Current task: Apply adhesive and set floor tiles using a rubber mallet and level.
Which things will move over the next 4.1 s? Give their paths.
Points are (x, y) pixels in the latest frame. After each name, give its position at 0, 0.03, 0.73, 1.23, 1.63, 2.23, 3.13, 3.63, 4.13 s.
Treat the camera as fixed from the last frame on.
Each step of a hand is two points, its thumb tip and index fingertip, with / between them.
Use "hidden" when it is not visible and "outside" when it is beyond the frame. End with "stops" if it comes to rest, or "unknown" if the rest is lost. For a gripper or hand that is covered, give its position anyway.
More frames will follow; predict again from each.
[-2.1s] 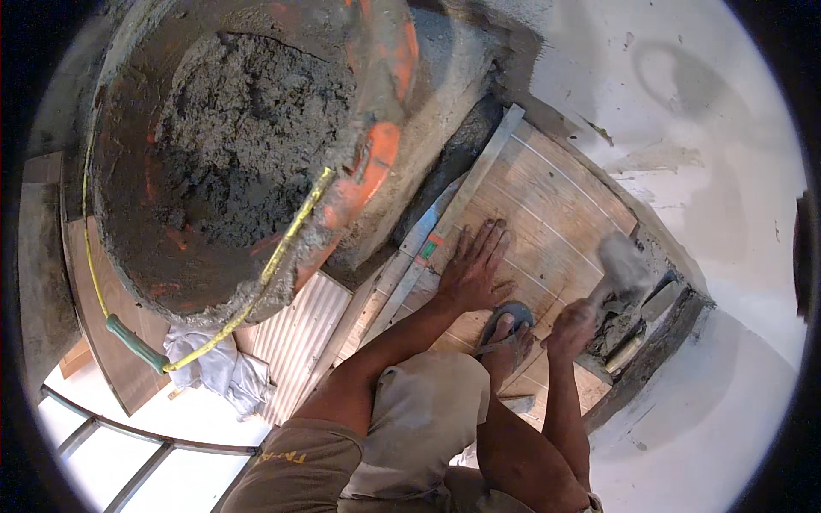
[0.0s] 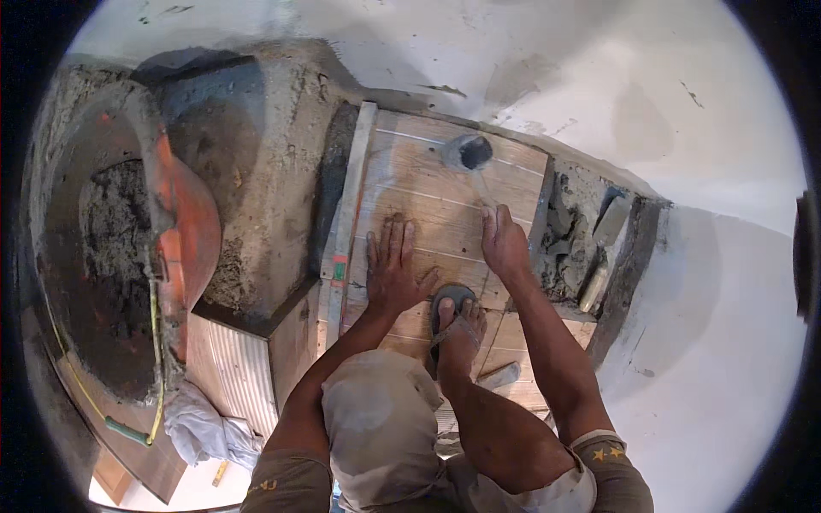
rubber mallet: (473, 167) (471, 166) (479, 181) (538, 171) (479, 182) (468, 184) (486, 221) stops
metal spirit level: (346, 231) (346, 231) (346, 231) (346, 231) (346, 231) (346, 231) (346, 231) (355, 232) (378, 288)
wooden-handled trowel: (605, 246) (605, 246) (605, 246) (605, 246) (605, 246) (605, 246) (605, 246) (605, 237) (543, 224)
left hand: (433, 270)/(406, 225) (434, 270)/(406, 225) (437, 270)/(407, 224) (438, 269)/(409, 226) (440, 268)/(412, 227) (438, 271)/(411, 225) (381, 277)/(348, 251) (346, 312)/(328, 290) (362, 355)/(346, 340)
right hand: (481, 212)/(491, 208) (481, 212)/(490, 208) (486, 234)/(493, 233) (549, 233)/(531, 237) (494, 237)/(491, 246) (483, 238)/(480, 251) (576, 281)/(588, 279) (588, 270)/(603, 270) (520, 280)/(537, 263)

